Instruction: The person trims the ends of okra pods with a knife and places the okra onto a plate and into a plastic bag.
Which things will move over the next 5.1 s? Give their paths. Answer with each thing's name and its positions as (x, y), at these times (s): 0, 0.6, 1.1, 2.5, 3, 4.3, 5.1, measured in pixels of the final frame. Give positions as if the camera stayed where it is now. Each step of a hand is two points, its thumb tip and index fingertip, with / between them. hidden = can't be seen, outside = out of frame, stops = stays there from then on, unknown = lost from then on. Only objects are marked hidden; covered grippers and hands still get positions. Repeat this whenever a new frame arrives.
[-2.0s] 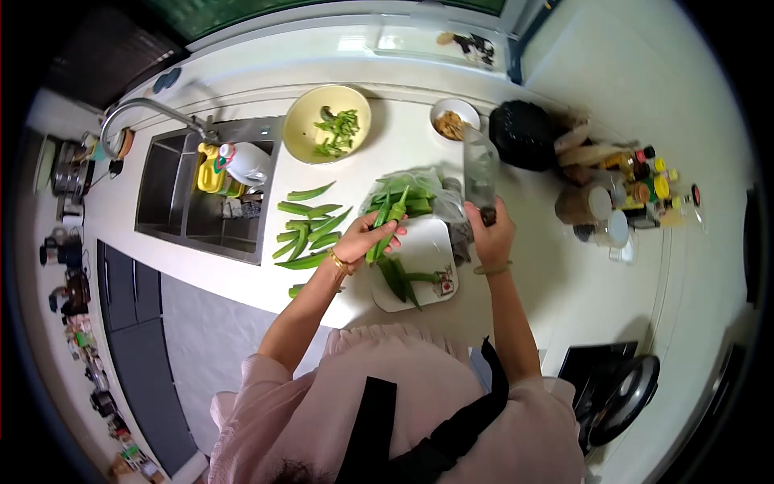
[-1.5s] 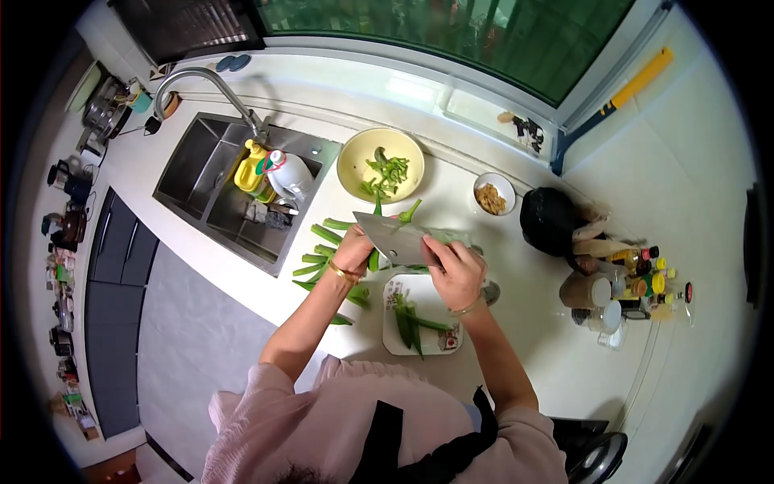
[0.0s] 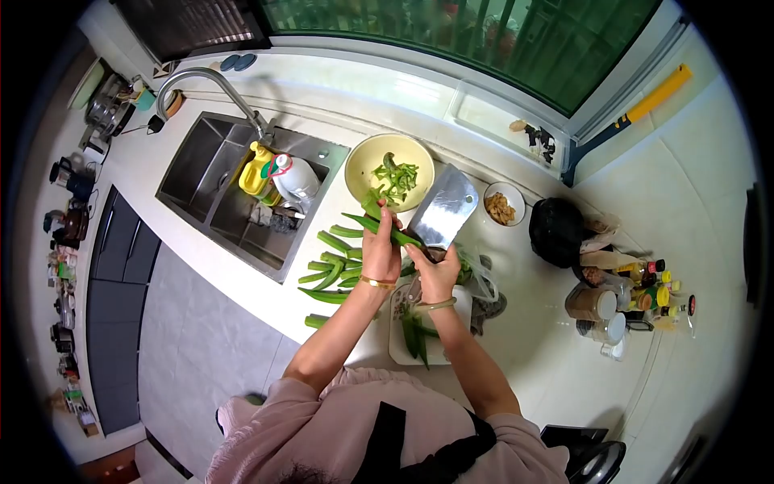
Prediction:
cleaver with wooden handle: (443, 212) (450, 219) (487, 222) (534, 249) (530, 254) (483, 290) (363, 223)
long okra pod: (385, 231) (399, 261) (396, 282) (344, 300) stops
okra pod: (373, 211) (372, 271) (383, 282) (364, 310) stops
thick okra pod: (410, 336) (410, 336) (410, 336) (415, 343) (413, 310) (410, 290) (355, 232)
left hand: (382, 209)/(387, 200) (333, 266)/(379, 254) (400, 289)/(402, 282) (412, 336)/(423, 328) (431, 335)/(427, 320) (411, 306)/(410, 290) (360, 230)/(367, 203)
right hand: (408, 247)/(426, 232) (423, 257)/(438, 245) (453, 273)/(476, 267) (506, 278)/(522, 274) (501, 282)/(516, 278) (483, 309)/(486, 297) (400, 234)/(389, 215)

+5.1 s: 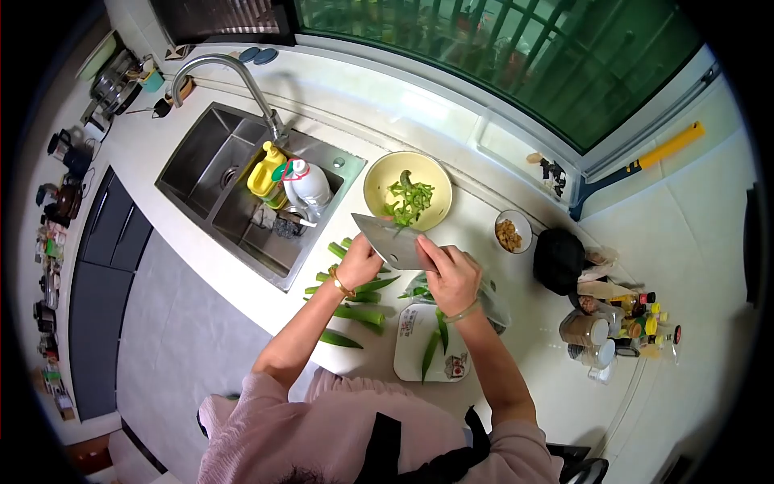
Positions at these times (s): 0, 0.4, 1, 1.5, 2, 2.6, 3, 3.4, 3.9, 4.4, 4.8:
cleaver with wooden handle: (394, 244) (409, 220) (451, 220) (507, 276) (494, 294) (490, 305) (484, 306) (478, 308) (483, 314) (477, 320) (481, 322)
thick okra pod: (377, 250) (388, 227) (385, 229) (315, 273) (348, 298) (353, 320) (331, 330) (344, 330) (337, 328) stops
left hand: (384, 249)/(393, 223) (400, 230)/(398, 222) (379, 214)/(402, 217) (320, 274)/(323, 271) (347, 292)/(360, 291) (346, 322)/(365, 311) (333, 340)/(335, 325) (337, 340)/(342, 326) (305, 338)/(302, 330) (322, 350)/(322, 335) (335, 357)/(333, 344)
right hand: (429, 258)/(423, 240) (431, 239)/(432, 223) (461, 244)/(462, 237) (497, 300)/(496, 299) (480, 321)/(479, 319) (477, 332)/(476, 329) (472, 334)/(472, 332) (466, 335)/(466, 333) (471, 339)/(471, 337) (467, 346)/(468, 344) (471, 348)/(470, 346)

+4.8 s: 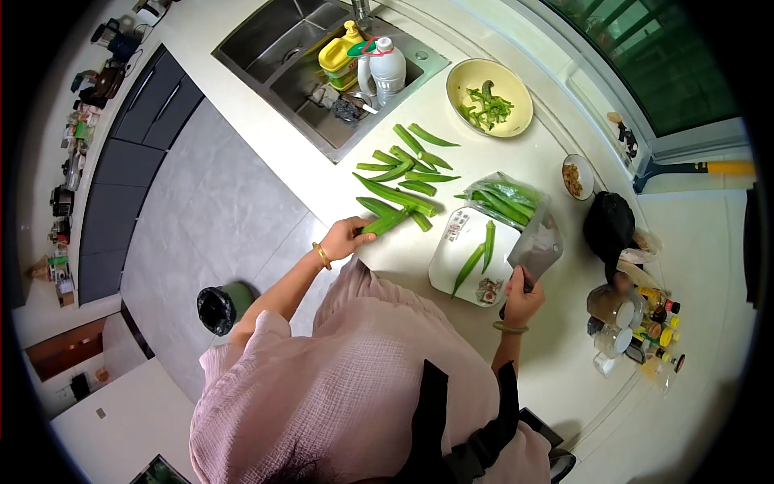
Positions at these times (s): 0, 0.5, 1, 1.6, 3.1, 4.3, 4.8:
cleaver with wooden handle: (536, 246) (533, 243) (537, 247) (552, 265) (548, 287) (543, 281) (543, 281)
thick pointed okra pod: (383, 224) (376, 204) (373, 208) (454, 253) (469, 252) (462, 265) (514, 238)
left hand: (371, 242)/(372, 228) (367, 207)/(386, 211) (367, 217)/(378, 218) (438, 266)/(436, 254) (460, 267)/(448, 255) (417, 240)/(412, 241) (445, 218)/(442, 214)
right hand: (518, 270)/(517, 268) (516, 266)/(516, 265) (519, 269)/(518, 268) (531, 285)/(531, 282) (525, 312)/(547, 306) (464, 270)/(457, 258) (513, 246)/(525, 236)

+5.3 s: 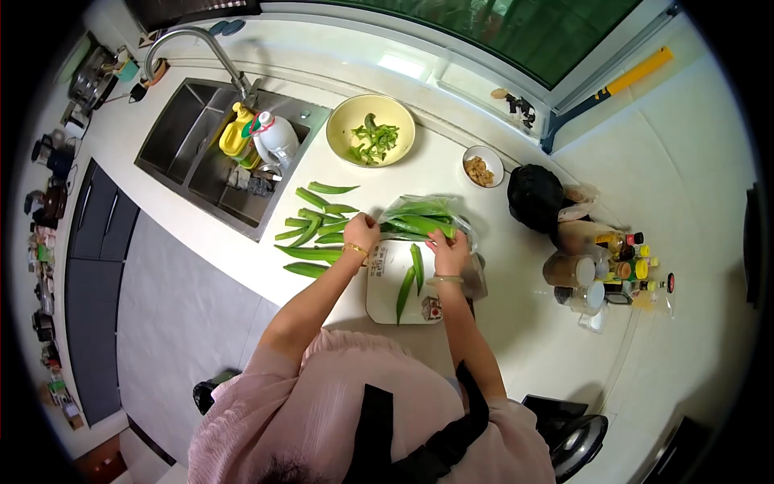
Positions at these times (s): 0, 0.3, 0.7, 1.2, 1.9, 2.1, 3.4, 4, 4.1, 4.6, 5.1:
clear plastic bag of okra: (418, 218) (418, 218) (429, 211) (441, 212) (448, 222) (445, 222) (442, 219) (442, 221) (444, 222) (450, 214) (450, 218)
thick pointed okra pod: (427, 225) (423, 220) (434, 211) hidden hidden hidden hidden hidden hidden hidden hidden
pair of slender okra pods: (411, 282) (411, 282) (411, 282) (411, 282) (411, 282) (411, 279) (445, 225) hidden hidden hidden hidden
left hand: (379, 223)/(371, 224) (379, 216)/(376, 214) (400, 197)/(398, 190) (398, 191)/(391, 192) (419, 202)/(424, 197) (415, 212)/(421, 202) (413, 224)/(417, 206) (412, 223)/(414, 204) (410, 224)/(412, 205) (412, 188)/(415, 189) (427, 221)/(443, 197)
right hand: (437, 231)/(443, 226) (447, 231)/(463, 222) (471, 231)/(477, 232) (509, 200)/(503, 189) (442, 268)/(448, 262) (418, 272)/(428, 260) (452, 217)/(444, 223) (474, 225)/(485, 208) (488, 221)/(505, 203) (514, 205)/(512, 205) (469, 219)/(472, 204)

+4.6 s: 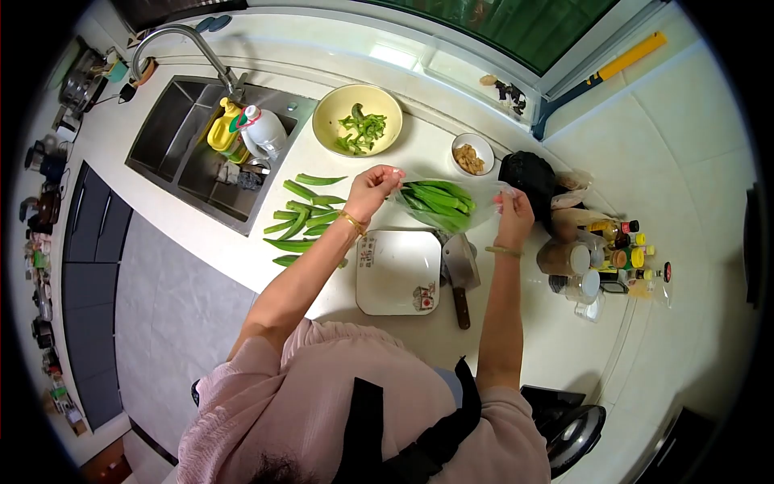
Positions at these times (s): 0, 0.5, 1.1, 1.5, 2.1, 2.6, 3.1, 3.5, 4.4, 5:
clear plastic bag of okra: (439, 202) (439, 206) (433, 212) (434, 207) (431, 205) (426, 207) (434, 205) (432, 211) (422, 195) (415, 189)
left hand: (398, 176)/(402, 177) (415, 209)/(430, 185) (446, 217)/(451, 195) (445, 207)/(453, 201) (443, 215)/(447, 209) (434, 217)/(439, 205) (436, 207)/(435, 203) (443, 205)/(443, 201) (439, 180)/(440, 176) (396, 185)/(393, 185)
right hand: (504, 192)/(503, 192) (458, 207)/(461, 192) (444, 202)/(441, 189) (451, 201)/(452, 189) (448, 199)/(445, 198) (445, 205)/(444, 197) (458, 208)/(461, 197) (448, 211)/(450, 203) (449, 174)/(443, 174) (440, 183)/(443, 182)

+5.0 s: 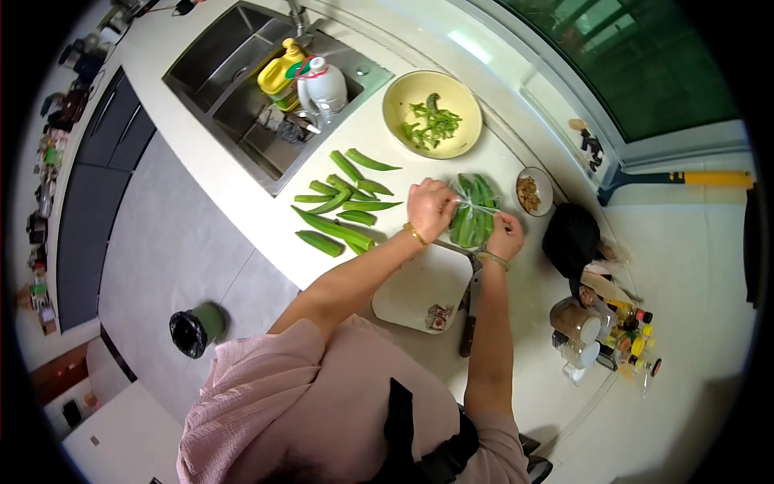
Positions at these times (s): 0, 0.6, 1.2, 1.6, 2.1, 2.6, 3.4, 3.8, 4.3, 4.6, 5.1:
left hand: (456, 202)/(453, 201) (476, 202)/(477, 204) (468, 217)/(468, 208) (471, 214)/(470, 209) (460, 210)/(461, 206) (470, 207)/(474, 204) (471, 205)/(471, 199) (469, 203)/(472, 198) (474, 198)/(475, 195) (475, 196)/(479, 191) (475, 192)/(478, 188)
right hand: (497, 213)/(500, 213) (502, 211)/(505, 210) (481, 217)/(482, 216) (479, 211)/(479, 201) (473, 228)/(476, 217) (477, 208)/(482, 201) (475, 205)/(477, 202) (474, 205)/(478, 203) (474, 204)/(480, 202) (479, 201)/(482, 199) (481, 199)/(483, 195)

